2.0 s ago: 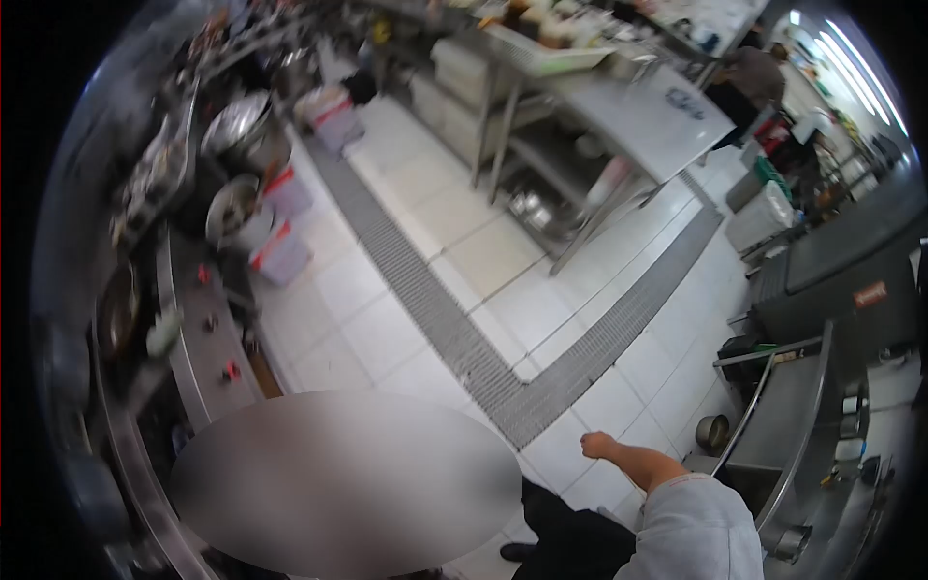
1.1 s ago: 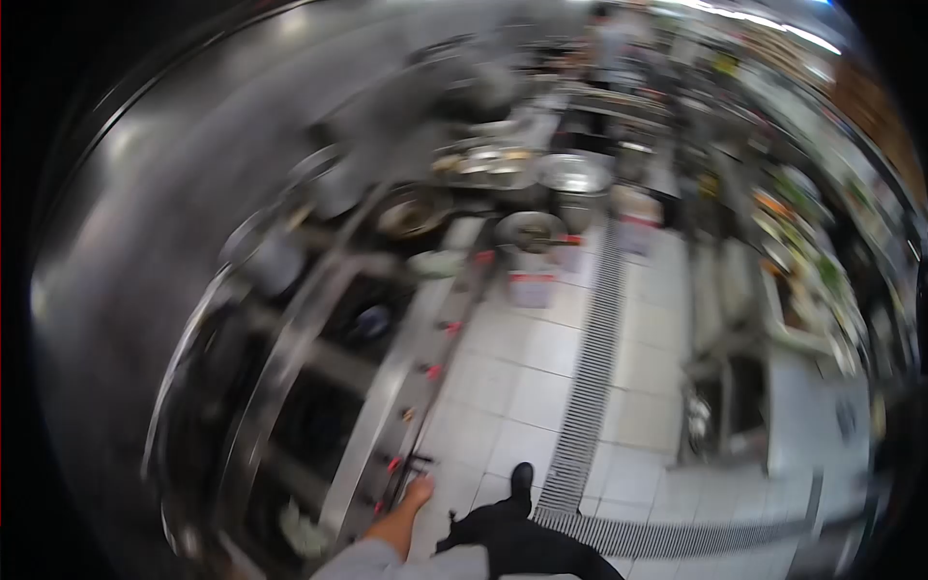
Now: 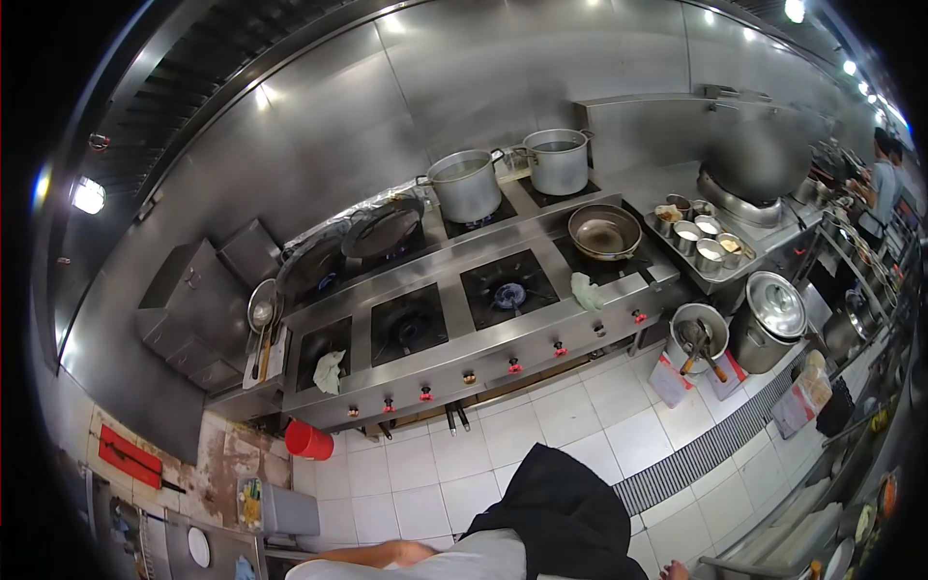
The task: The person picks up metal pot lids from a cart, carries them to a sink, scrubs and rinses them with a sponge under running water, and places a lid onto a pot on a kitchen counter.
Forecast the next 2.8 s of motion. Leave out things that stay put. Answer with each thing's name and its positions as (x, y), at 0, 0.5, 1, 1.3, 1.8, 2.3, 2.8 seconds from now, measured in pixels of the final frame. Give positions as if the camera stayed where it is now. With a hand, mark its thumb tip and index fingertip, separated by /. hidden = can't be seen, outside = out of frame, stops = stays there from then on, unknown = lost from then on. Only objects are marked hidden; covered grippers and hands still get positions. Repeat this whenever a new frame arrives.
left hand: (452, 544)/(456, 543) (492, 459)/(489, 454) (498, 401)/(497, 399) (544, 394)/(544, 392) (596, 410)/(599, 409) (617, 457)/(623, 458) (562, 578)/outside
right hand: (673, 562)/(673, 559) (652, 539)/(648, 540) (628, 536)/(625, 534) (618, 542)/(613, 546) (579, 555)/(577, 556) (515, 579)/(508, 578) outside

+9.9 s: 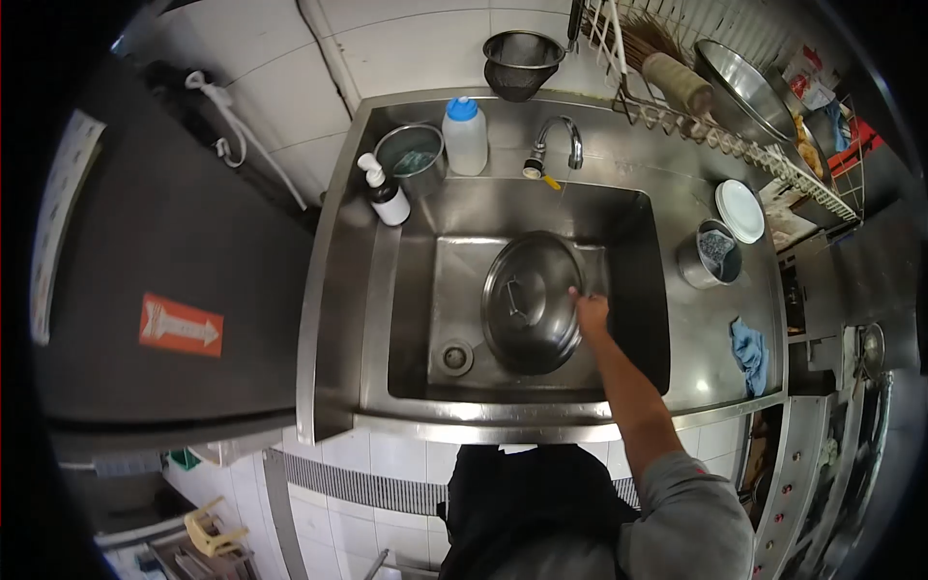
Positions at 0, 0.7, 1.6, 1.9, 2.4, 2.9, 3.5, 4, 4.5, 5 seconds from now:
small steel cup: (710, 255) (710, 255) (692, 254) (583, 243) (537, 236) (542, 264) (546, 252) (468, 271) (475, 267) (531, 253)
blue sponge with scouring pad: (715, 249) (715, 249) (692, 243) (575, 236) (534, 244) (541, 273) (533, 261) (528, 316) (534, 348) (529, 259)
left hand: (430, 563)/(431, 556) (498, 323)/(499, 306) (555, 202)/(545, 195) (559, 160)/(556, 143) (486, 271)/(478, 262) (521, 284)/(505, 265) (523, 282)/(508, 259) (455, 300)/(436, 281) (462, 297)/(442, 274) (520, 282)/(501, 257)
right hand: (571, 288)/(585, 304) (563, 346)/(563, 350) (708, 271)/(703, 271) (611, 256)/(603, 248) (555, 257)/(552, 247) (574, 257)/(578, 228) (530, 282)/(528, 257) (528, 324)/(517, 315) (539, 363)/(527, 347) (538, 269)/(541, 239)

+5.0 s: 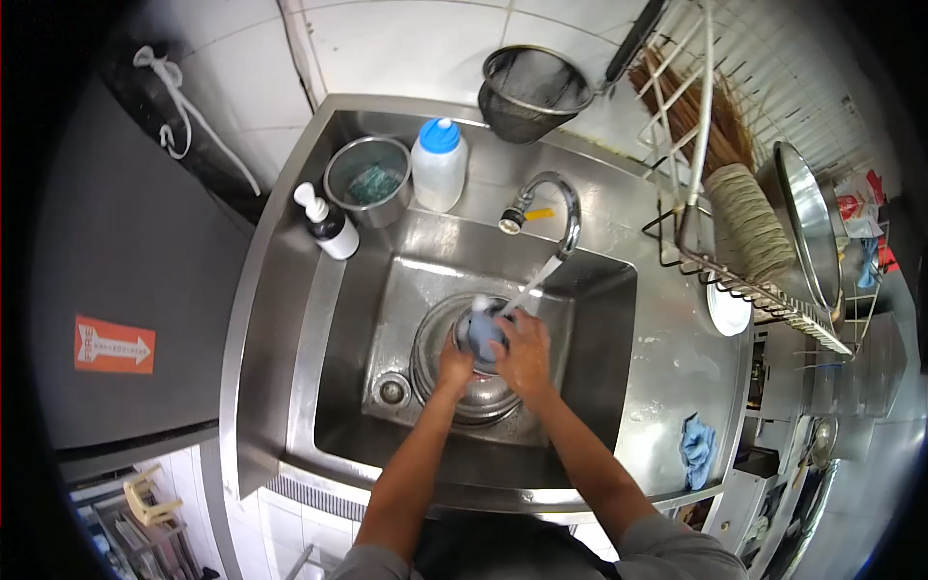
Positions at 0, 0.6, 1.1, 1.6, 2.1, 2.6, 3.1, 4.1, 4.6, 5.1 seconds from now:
large steel pot lid with handle: (467, 365) (467, 365) (476, 352) (464, 349) (443, 326) (440, 333) (436, 345) (388, 387) (386, 394) (376, 400)
small steel cup: (486, 335) (530, 348) (536, 433) (534, 428) (532, 419) stops
blue sponge with scouring pad: (483, 335) (525, 346) (536, 430) (534, 428) (528, 426) (531, 417) (534, 408) hidden hidden (544, 417)
left hand: (469, 350)/(453, 315) (492, 319)/(485, 301) (496, 329)/(491, 317) (477, 339)/(470, 332) (442, 326)/(437, 331) (435, 356)/(431, 363) (428, 381)/(422, 388) (389, 398)/(377, 390) (392, 390)/(375, 380) (382, 415)/(372, 389)
right hand: (491, 346)/(502, 314) (549, 365)/(554, 350) (553, 431)/(554, 412) (553, 426)/(558, 413) (533, 401)/(534, 391) (513, 430)/(521, 425) (532, 386)/(539, 384) (515, 419)/(522, 396) (525, 416)/(527, 399) (545, 424)/(553, 399)

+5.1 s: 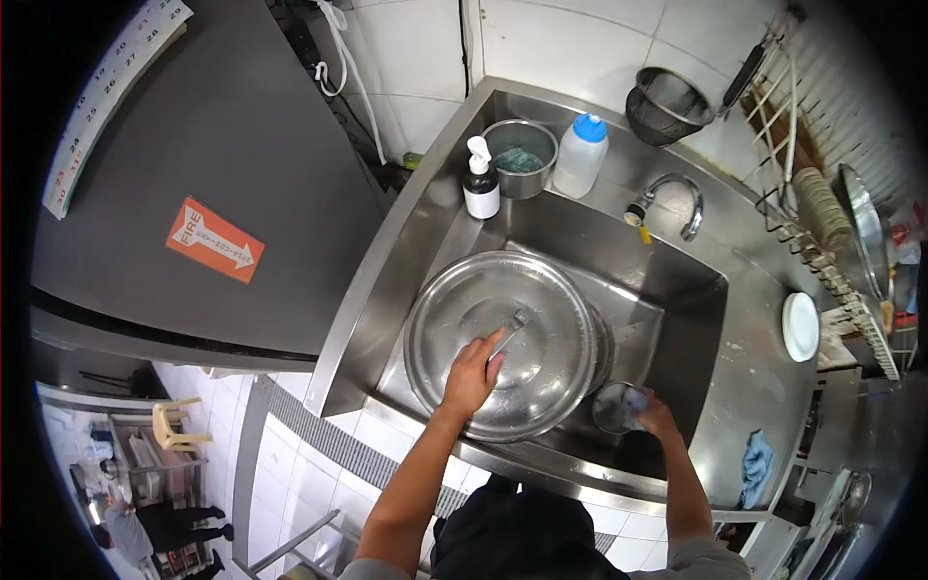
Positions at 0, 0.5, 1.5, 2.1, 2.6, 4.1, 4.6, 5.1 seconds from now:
blue sponge with scouring pad: (632, 405) (466, 287) (408, 319) (574, 340) (466, 263) (510, 372) (582, 332) (554, 342)
left hand: (503, 359)/(502, 331) (497, 359)/(497, 346) (494, 359)/(490, 347) (492, 365)/(490, 359) (493, 364)/(491, 356) (497, 362)/(485, 345) stops
right hand: (630, 414)/(640, 392) (488, 289)/(486, 266) (424, 338)/(414, 328) (576, 344)/(584, 330) (460, 283)/(461, 275) (513, 393)/(508, 369) (567, 363)/(578, 337) (542, 368)/(556, 336)

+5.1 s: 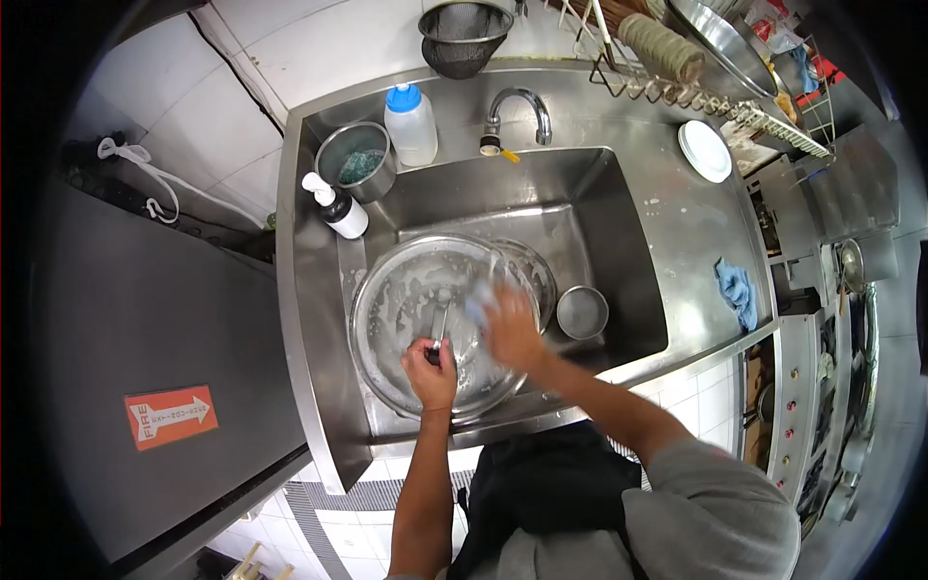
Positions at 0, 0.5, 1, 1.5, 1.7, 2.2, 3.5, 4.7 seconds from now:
blue sponge with scouring pad: (480, 304) (498, 339) (488, 335) (503, 326) (494, 346) (472, 385) (469, 266) (496, 323)
right hand: (487, 330)/(480, 296) (503, 352)/(499, 317) (492, 355)/(490, 325) (509, 329)/(507, 313) (508, 355)/(499, 332) (499, 386)/(463, 379) (483, 295)/(473, 260) (518, 328)/(494, 313)

